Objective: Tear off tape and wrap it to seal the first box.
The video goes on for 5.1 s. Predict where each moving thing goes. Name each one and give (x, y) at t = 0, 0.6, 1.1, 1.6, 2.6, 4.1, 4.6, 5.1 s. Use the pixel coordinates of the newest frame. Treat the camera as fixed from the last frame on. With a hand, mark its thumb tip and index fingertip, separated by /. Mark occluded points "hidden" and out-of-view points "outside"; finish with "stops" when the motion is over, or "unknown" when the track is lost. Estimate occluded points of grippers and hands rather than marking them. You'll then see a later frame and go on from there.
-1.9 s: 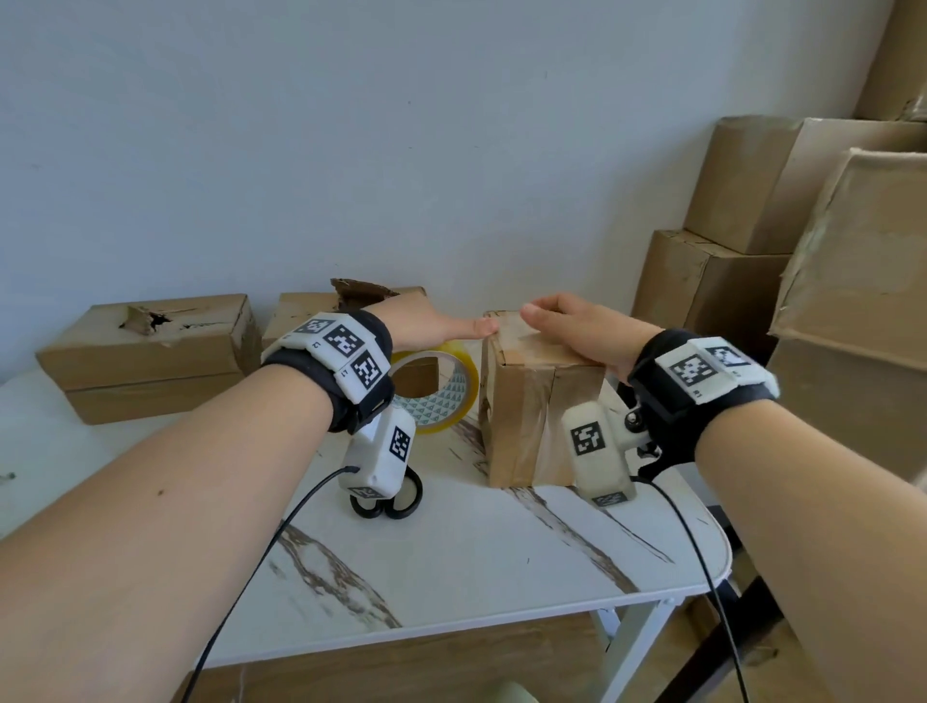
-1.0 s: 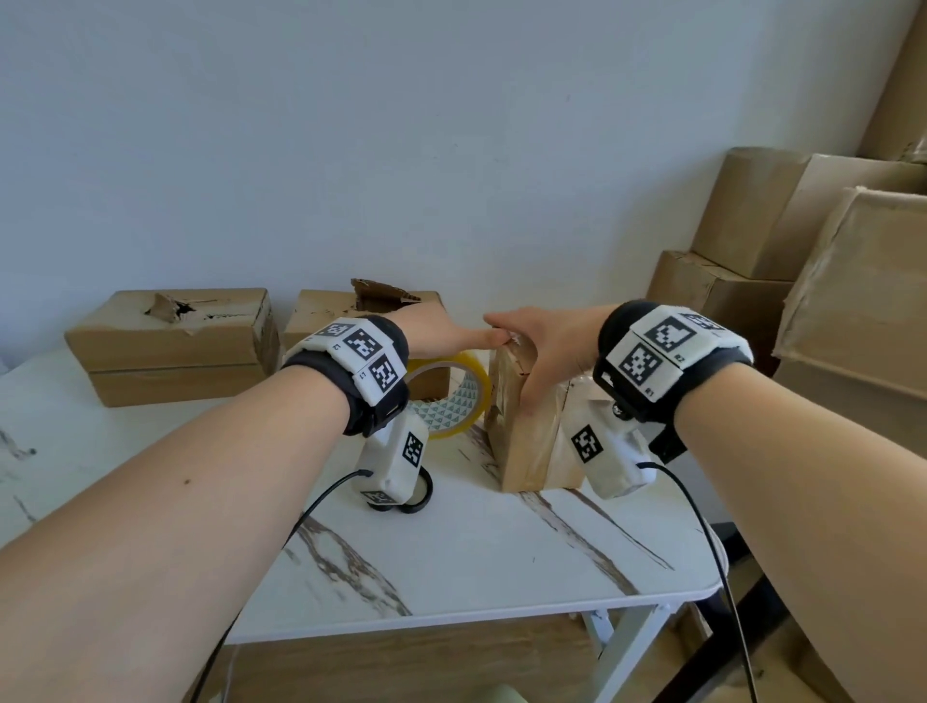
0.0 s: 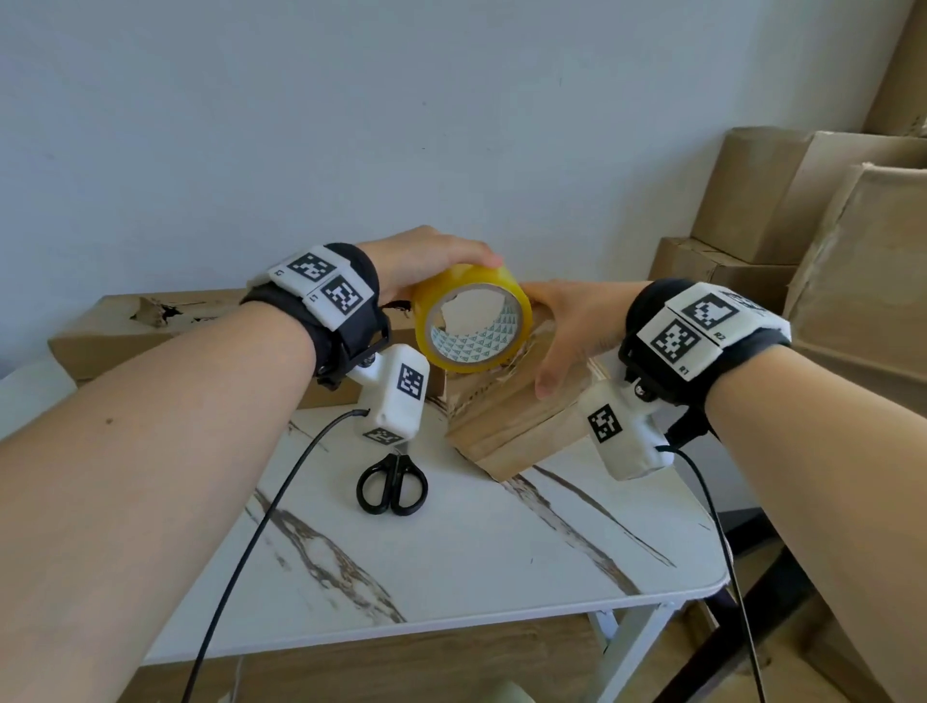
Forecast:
small taped cardboard box: (521, 406) (538, 424) (538, 423) (537, 422) (531, 425) (529, 427) (507, 440) (502, 430)
yellow tape roll: (472, 317) (453, 343) (404, 380) (410, 407) (439, 416) (402, 412) (393, 416) (386, 407)
left hand: (505, 259)/(485, 279) (492, 297)/(469, 307) (462, 348)/(407, 347) (463, 366)/(406, 366) (492, 347)/(469, 372) (468, 371)/(463, 369) (445, 374)/(428, 382) (439, 369)/(396, 370)
right hand: (524, 409)/(503, 297) (580, 439)/(562, 357) (582, 441)/(564, 361) (578, 446)/(558, 366) (546, 364)/(551, 367) (547, 377)/(542, 360) (451, 450)/(465, 357) (458, 458)/(459, 353)

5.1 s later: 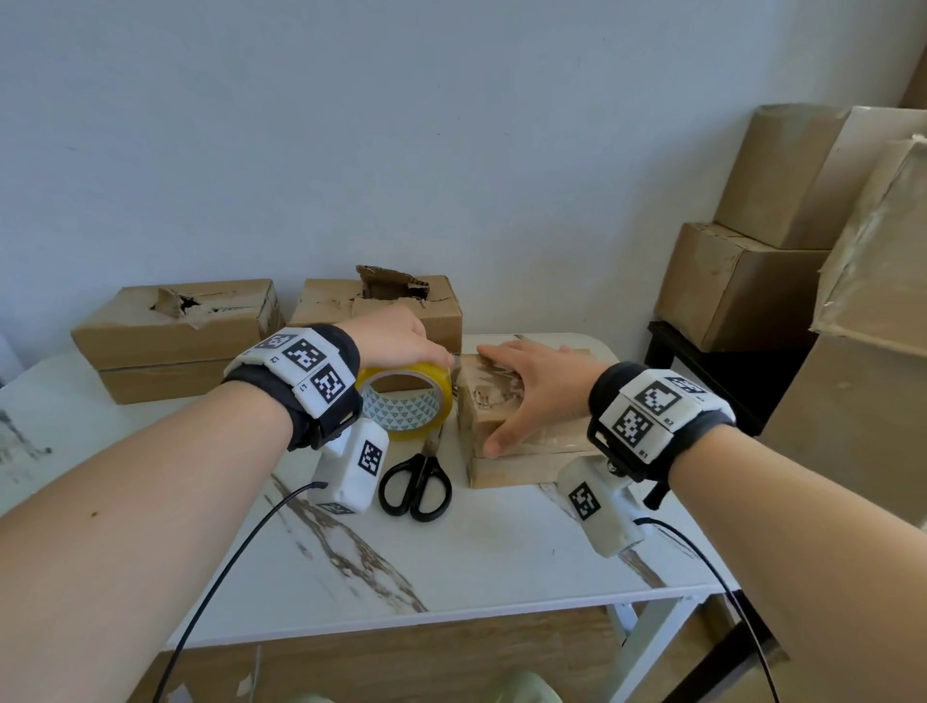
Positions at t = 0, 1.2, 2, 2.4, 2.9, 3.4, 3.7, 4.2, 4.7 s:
small taped cardboard box: (521, 420) (528, 382) (547, 376) (595, 375) (547, 388) (574, 391) (571, 389) (531, 410) (546, 399)
yellow tape roll: (404, 397) (432, 287) (427, 350) (489, 381) (448, 406) (408, 411) (401, 417) (362, 435) (374, 436)
left hand: (457, 359)/(413, 360) (471, 216)/(441, 238) (481, 320)/(447, 331) (550, 353)/(491, 334) (475, 352)/(459, 371) (456, 372)/(414, 380) (445, 378)/(407, 382) (412, 397)/(370, 407) (414, 409)/(400, 408)
right hand: (477, 448)/(477, 343) (503, 367)/(499, 279) (552, 370)/(525, 284) (536, 319)/(549, 298) (527, 333)/(523, 302) (482, 375)/(498, 335) (484, 374)/(495, 329) (483, 354)/(499, 323) (552, 351)/(531, 328)

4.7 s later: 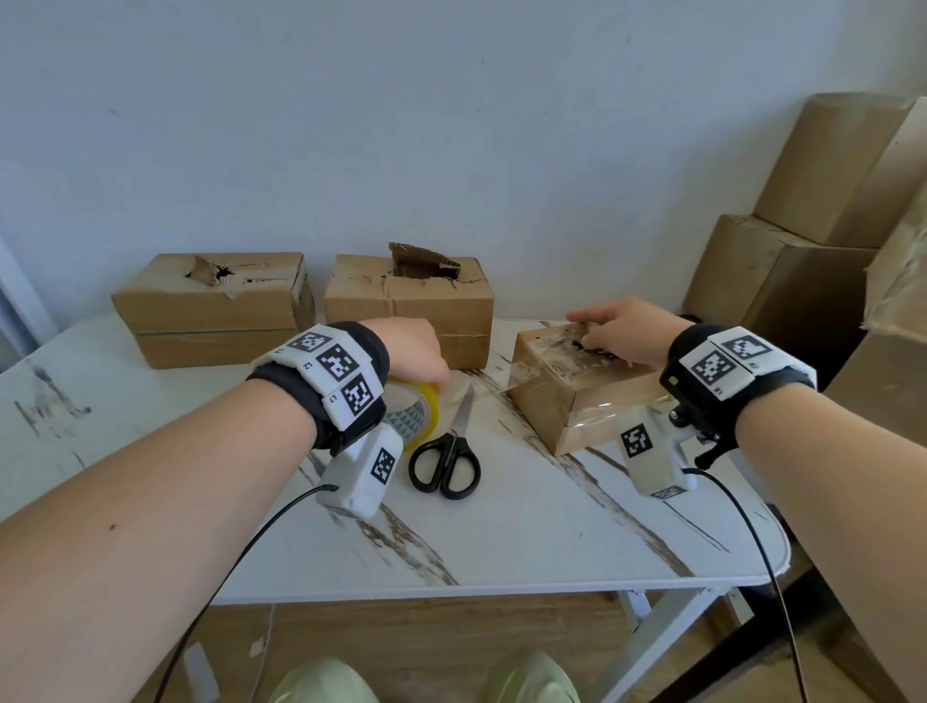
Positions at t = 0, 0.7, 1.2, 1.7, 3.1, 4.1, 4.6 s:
small taped cardboard box: (587, 384) (589, 388) (570, 402) stops
yellow tape roll: (404, 413) (403, 412) (384, 414) (379, 415) (405, 420) (390, 424) (356, 423)
black-handled scissors: (449, 452) (449, 452) (449, 452) (445, 463) (626, 421) (554, 407) (536, 413)
left hand: (445, 388)/(430, 387) (443, 384)/(423, 388) (440, 373)/(405, 386) (426, 351)/(403, 370) (444, 365)/(417, 383) (435, 370)/(428, 380) (401, 359)/(392, 356)
right hand: (586, 338)/(565, 314) (562, 373)/(583, 318) (537, 304)/(529, 312) (442, 439)/(453, 438) (555, 419)/(601, 442) (512, 387)/(536, 419) (493, 391)/(514, 413)

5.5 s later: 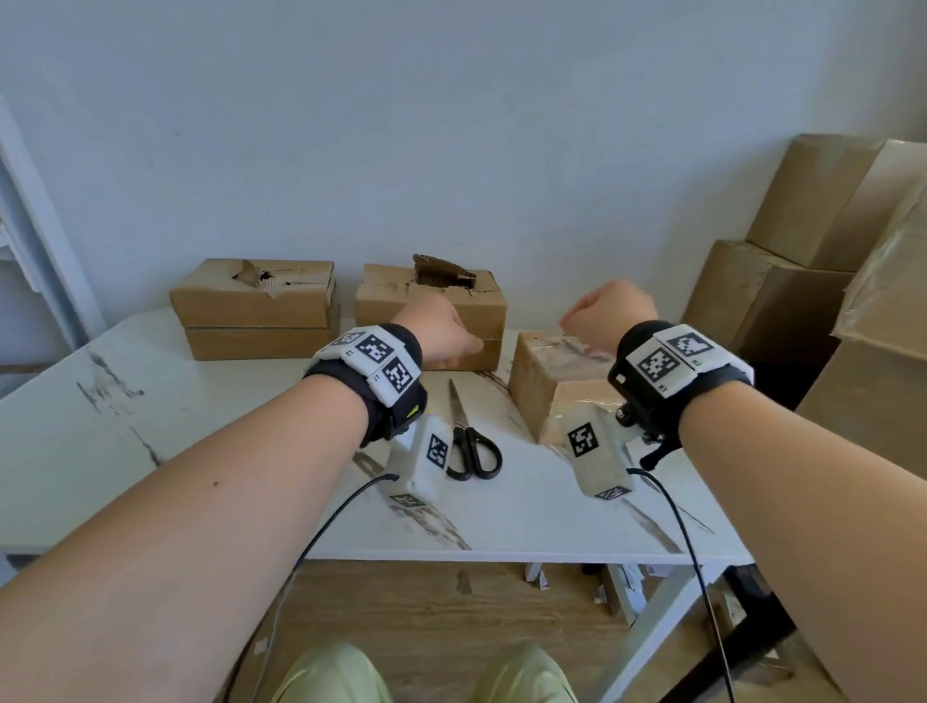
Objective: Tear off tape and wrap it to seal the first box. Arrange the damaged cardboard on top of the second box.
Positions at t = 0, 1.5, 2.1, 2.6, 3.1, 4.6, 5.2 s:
small taped cardboard box: (568, 384) (624, 340) (609, 317) (606, 301) stops
cardboard box with torn flap: (430, 307) (430, 307) (430, 307) (430, 307) (423, 308) (574, 366) (596, 393)
left hand: (483, 341)/(467, 349) (540, 356)/(558, 296) (544, 318)/(547, 301) (498, 259)/(504, 246) (383, 280)/(361, 254) (512, 312)/(499, 321) (557, 335)/(529, 305)
right hand: (575, 319)/(567, 326) (628, 312)/(633, 319) (637, 296)/(636, 304) (598, 257)/(584, 250) (495, 291)/(496, 288) (659, 350)/(659, 351) (650, 318)/(635, 319)

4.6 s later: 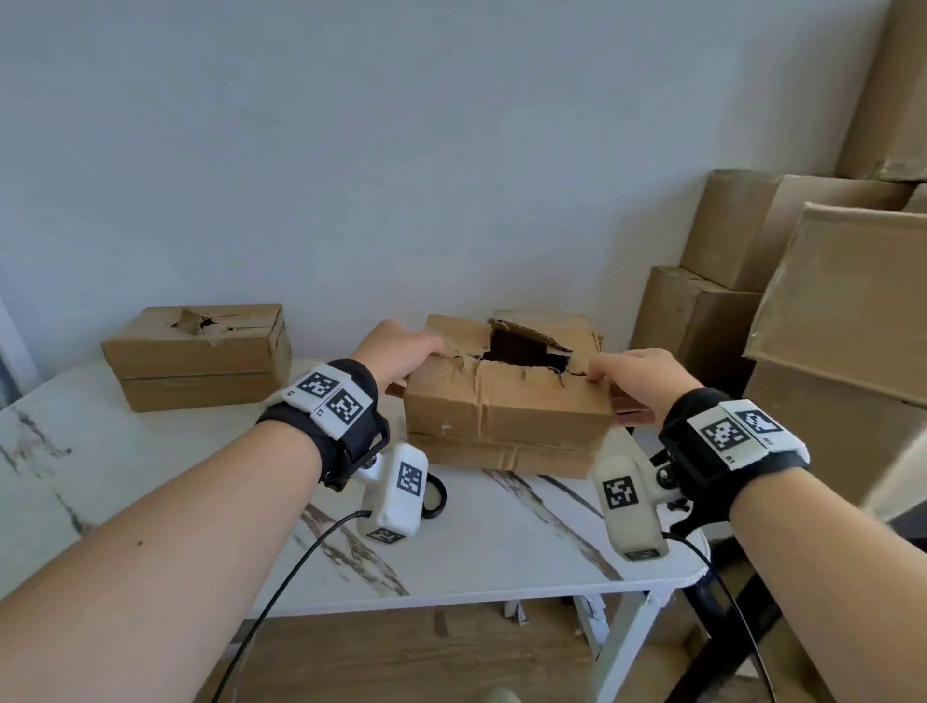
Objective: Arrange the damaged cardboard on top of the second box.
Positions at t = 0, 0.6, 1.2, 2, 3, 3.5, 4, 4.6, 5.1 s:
cardboard box with torn flap: (507, 399) (526, 428) (536, 436) (529, 433) (513, 450) (529, 447) (539, 450) (552, 453) (544, 460)
left hand: (447, 348)/(434, 359) (496, 368)/(469, 339) (528, 390)/(498, 366) (522, 382)/(537, 381) (523, 361)/(513, 373) (499, 380)/(479, 352) (486, 414)/(459, 419) (496, 434)/(484, 460) (527, 371)/(525, 373)
right hand: (590, 378)/(591, 378) (581, 348)/(569, 349) (578, 347)/(565, 355) (562, 388)/(563, 383) (560, 386)/(554, 374) (580, 367)/(551, 368) (555, 367)/(553, 357) (576, 418)/(574, 357) (586, 424)/(544, 403)

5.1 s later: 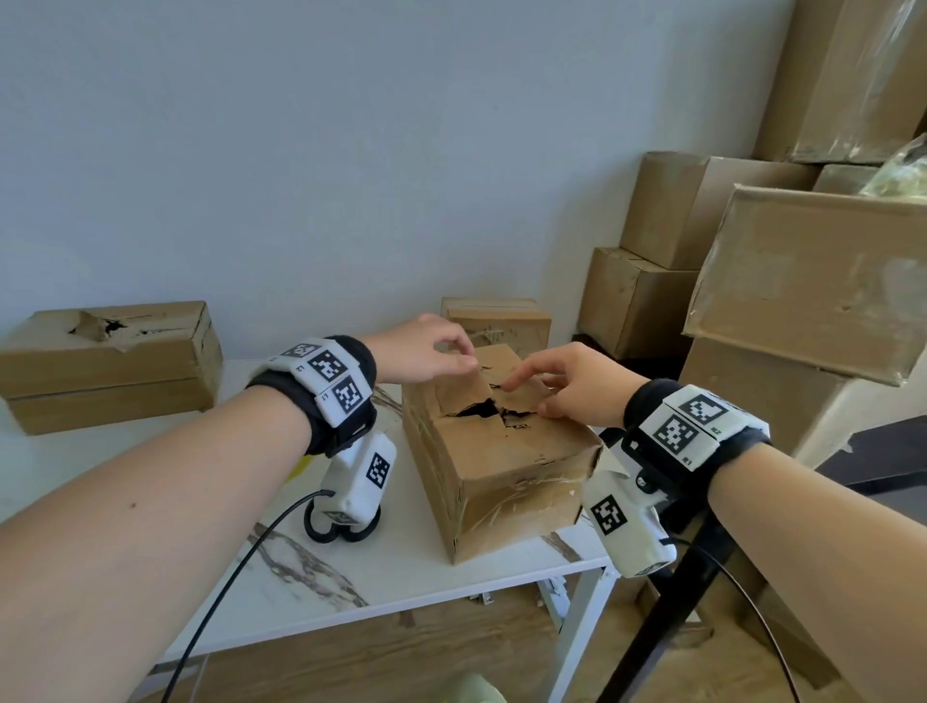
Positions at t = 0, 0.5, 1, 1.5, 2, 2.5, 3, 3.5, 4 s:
cardboard box with torn flap: (500, 446) (504, 447) (493, 448) (494, 449) (489, 449) (467, 449) (460, 438) (473, 418) (446, 412)
left hand: (479, 360)/(476, 362) (484, 401)/(461, 399) (494, 385)/(464, 406) (485, 385)/(463, 389) (470, 386)/(443, 344) (433, 371)/(413, 350) (414, 361)/(422, 328) (427, 376)/(439, 368) (396, 360)/(383, 344)
right hand: (539, 410)/(497, 392) (505, 380)/(486, 386) (501, 378)/(494, 383) (501, 381)/(495, 383) (477, 383)/(489, 378) (474, 430)/(498, 407) (487, 384)/(529, 358) (492, 390)/(478, 374) (484, 353)/(464, 334)

